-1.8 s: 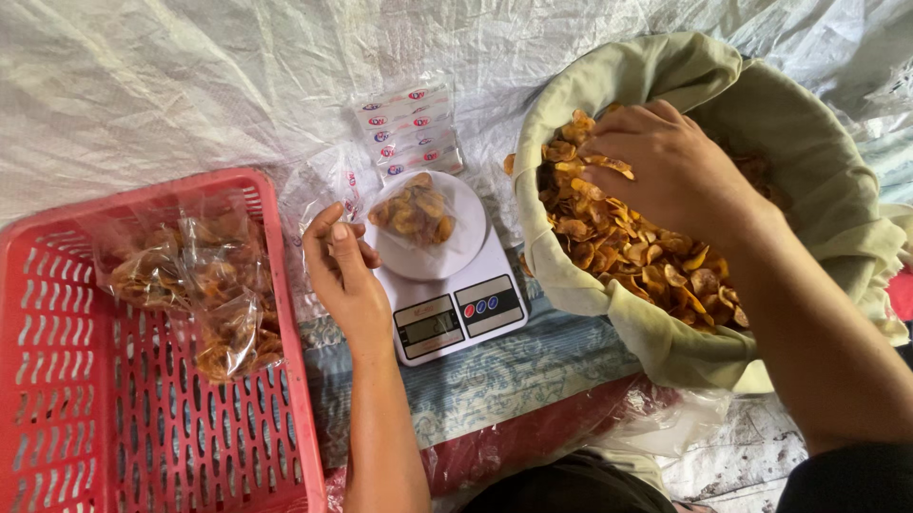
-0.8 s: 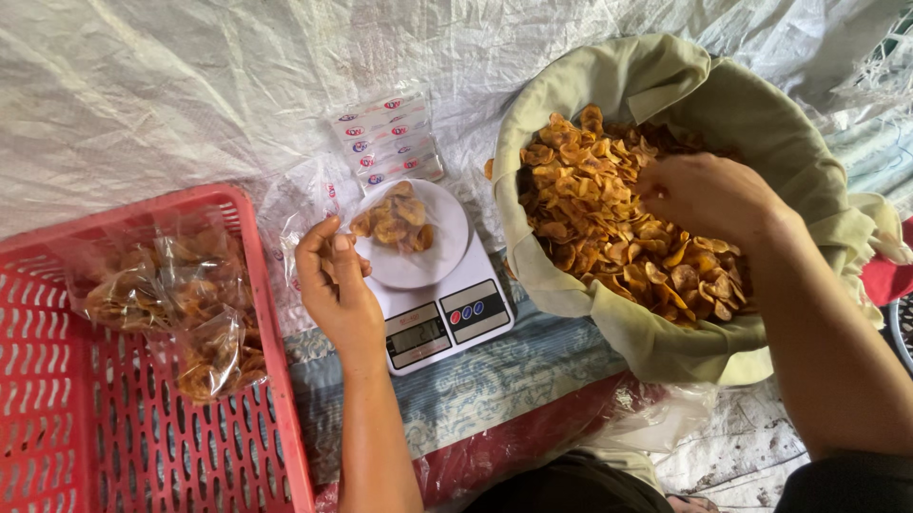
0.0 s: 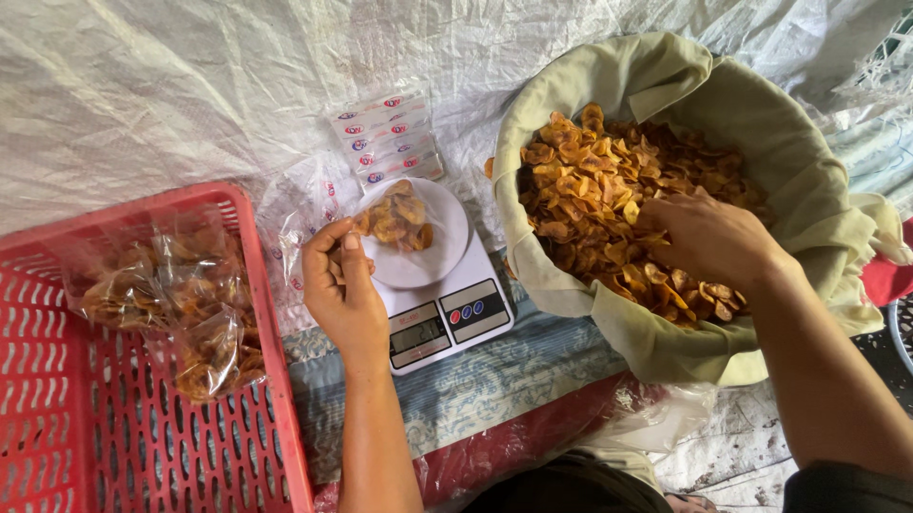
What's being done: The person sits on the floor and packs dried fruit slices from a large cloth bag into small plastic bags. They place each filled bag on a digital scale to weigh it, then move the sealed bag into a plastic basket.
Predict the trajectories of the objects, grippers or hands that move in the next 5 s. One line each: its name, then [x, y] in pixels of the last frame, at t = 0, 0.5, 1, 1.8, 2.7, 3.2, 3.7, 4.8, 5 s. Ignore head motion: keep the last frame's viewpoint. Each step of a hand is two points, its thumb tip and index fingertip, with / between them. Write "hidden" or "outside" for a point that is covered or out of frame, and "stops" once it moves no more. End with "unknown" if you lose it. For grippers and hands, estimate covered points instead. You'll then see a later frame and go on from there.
small clear bag of dried fruit slices: [395, 221] [395, 221] [394, 218] [398, 218] [391, 221] [378, 209] [375, 211] [377, 221] [377, 221]
pinch of dried fruit slices: hidden [640, 212] [576, 193] [578, 205] [414, 241] hidden hidden hidden hidden
left hand: [350, 241]/[348, 226] [359, 240]/[360, 229] [398, 243]/[395, 231] [411, 243]/[409, 232] [406, 260]/[394, 238] [389, 251]/[366, 225] [380, 253]/[343, 220] [312, 248]/[282, 231] [313, 248]/[283, 231]
right hand: [644, 248]/[642, 221] [640, 223]/[642, 208] [593, 198]/[577, 167] [599, 217]/[584, 181] [450, 258]/[443, 247] [384, 240]/[381, 223] [378, 246]/[351, 224] [621, 170]/[627, 157] [621, 174]/[629, 159]

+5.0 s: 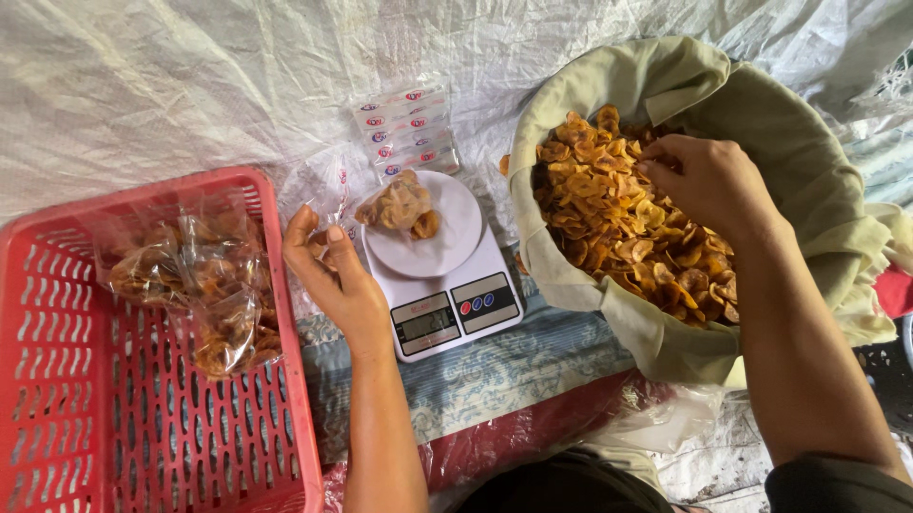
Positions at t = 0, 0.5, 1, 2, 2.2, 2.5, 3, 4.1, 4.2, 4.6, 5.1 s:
small clear bag of dried fruit slices: [401, 208] [401, 208] [401, 208] [401, 208] [401, 208] [401, 208] [381, 210] [398, 213] [398, 213] [398, 213] [386, 213]
right hand: [640, 170]/[649, 155] [654, 204]/[649, 199] [648, 233]/[648, 226] [659, 215]/[652, 204] [652, 215]/[657, 206] [581, 205]/[594, 184] [417, 233]/[402, 218] [494, 170]/[485, 164] [494, 171]/[486, 165] [451, 221]/[451, 216] [418, 239]/[410, 226]

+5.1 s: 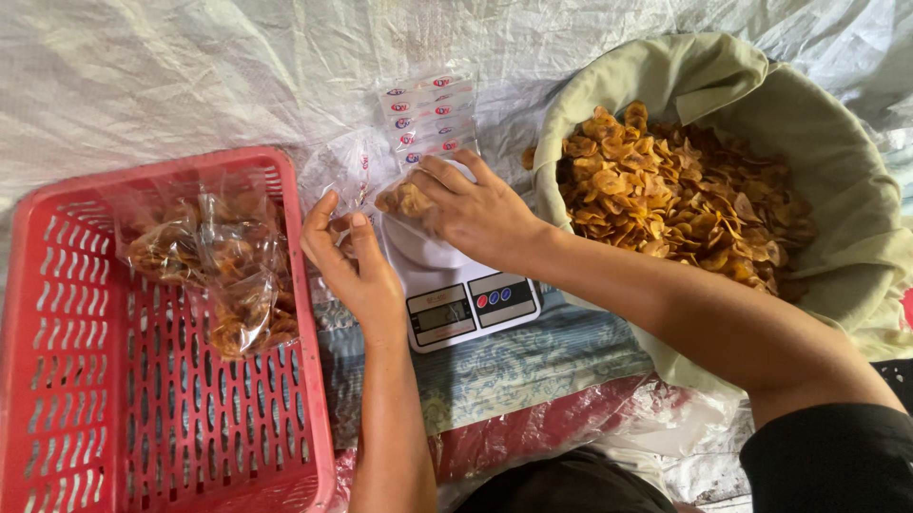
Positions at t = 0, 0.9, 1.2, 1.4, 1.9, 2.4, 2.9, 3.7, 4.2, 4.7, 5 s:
small clear bag of dried fruit slices: [411, 200] [424, 199] [424, 199] [420, 201] [423, 199] [423, 199] [423, 199] [457, 205] [417, 213] [465, 215] [428, 207]
left hand: [360, 218]/[332, 197] [359, 216]/[331, 196] [360, 217]/[334, 195] [361, 218]/[336, 199] [359, 216]/[331, 196] [361, 217]/[334, 198] [367, 227]/[342, 198] [378, 227]/[357, 177] [415, 220]/[384, 187] [416, 226]/[442, 184] [429, 235]/[407, 190]
right hand: [441, 227]/[433, 214] [572, 180]/[577, 155] [497, 230]/[479, 223] [467, 231]/[467, 215] [474, 244]/[473, 215] [603, 185]/[626, 168] [512, 238]/[477, 224] [448, 153]/[443, 147] [476, 195]/[459, 164] [460, 174]/[453, 158] [476, 210]/[476, 180]

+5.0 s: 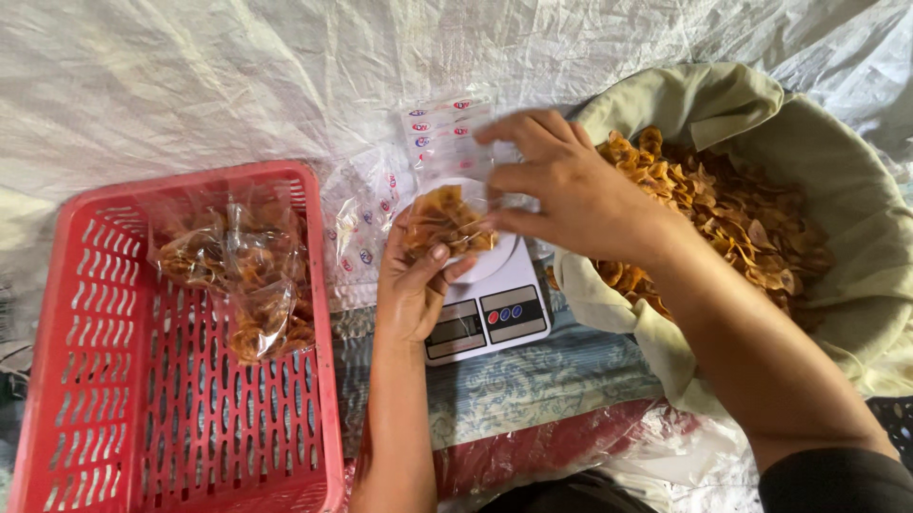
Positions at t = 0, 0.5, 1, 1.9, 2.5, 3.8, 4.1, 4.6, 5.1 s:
small clear bag of dried fruit slices: [445, 224] [450, 230] [443, 225] [439, 240] [439, 243] [159, 282] [174, 287] stops
left hand: [444, 250]/[426, 206] [447, 246]/[430, 204] [429, 244]/[416, 210] [398, 236]/[405, 231] [391, 235]/[398, 229] [364, 233]/[392, 226] [382, 238]/[385, 224] [375, 226]/[380, 226] [387, 231]/[395, 229]
right hand: [490, 228]/[492, 200] [500, 235]/[483, 217] [495, 228]/[483, 175] [477, 228]/[477, 214] [449, 220]/[451, 197] [153, 257]/[148, 231] [254, 231]/[241, 201] [474, 89]/[448, 71] [448, 133]/[470, 132]

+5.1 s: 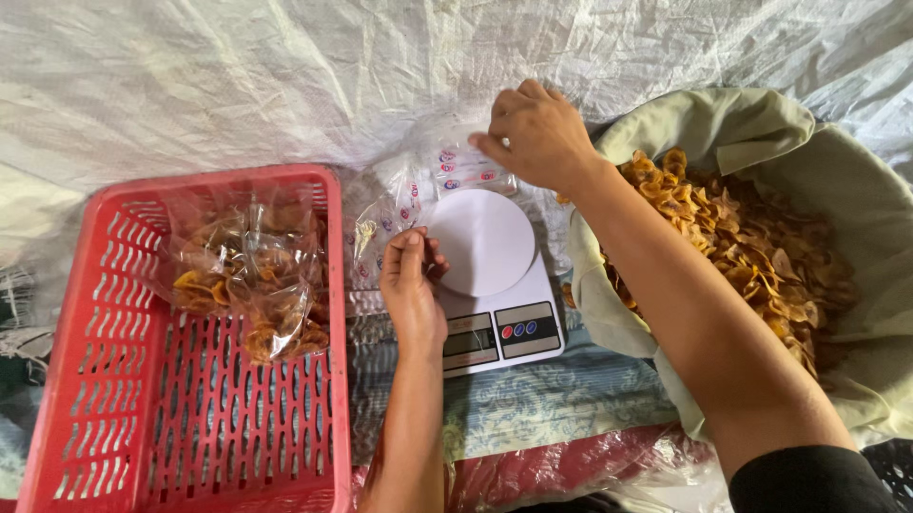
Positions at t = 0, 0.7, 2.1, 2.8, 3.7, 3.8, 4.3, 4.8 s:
empty clear plastic bag: [474, 147] [477, 139] [549, 195] [502, 252] [497, 276] [493, 282] [501, 258] [508, 259]
left hand: [413, 239]/[420, 237] [415, 240]/[423, 239] [467, 259]/[472, 210] [470, 246]/[476, 254] [484, 259]/[483, 257] [474, 255]/[469, 266] [494, 273]/[483, 242] [480, 257]/[483, 256]
right hand: [478, 144]/[499, 144] [490, 118]/[485, 117] [577, 137]/[563, 140] [519, 259]/[519, 221] [515, 282]/[500, 243] [509, 284]/[502, 251] [523, 264]/[525, 256] [515, 272]/[520, 231]

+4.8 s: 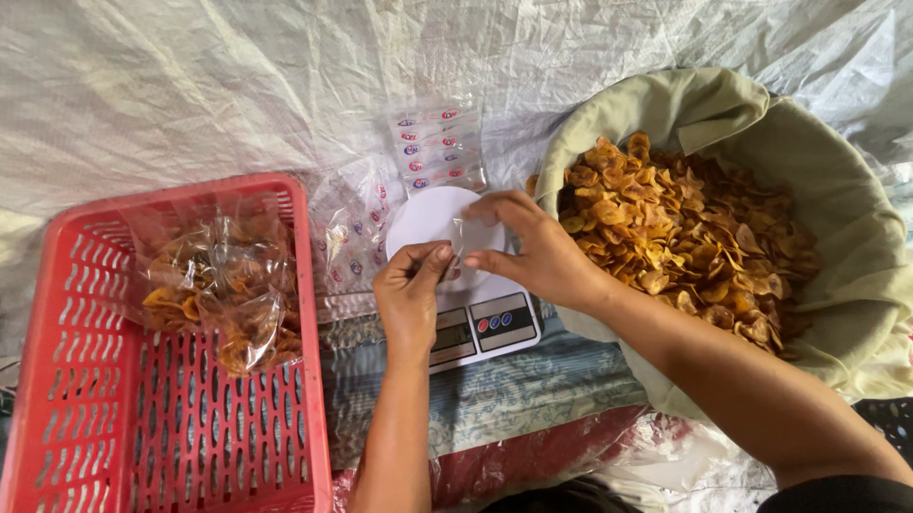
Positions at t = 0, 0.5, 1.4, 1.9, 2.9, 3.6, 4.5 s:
empty clear plastic bag: [468, 248] [477, 271] [456, 259] [456, 246] [478, 240] [477, 273] [476, 253]
left hand: [441, 248]/[445, 247] [463, 254]/[465, 245] [450, 252]/[451, 247] [430, 244]/[424, 252] [465, 257]/[447, 238] [454, 250]/[448, 241] [436, 243]/[433, 242]
right hand: [473, 261]/[475, 219] [478, 237]/[491, 249] [471, 256]/[469, 237] [486, 229]/[489, 221] [506, 237]/[509, 225] [497, 281]/[472, 243] [715, 203]/[776, 180]

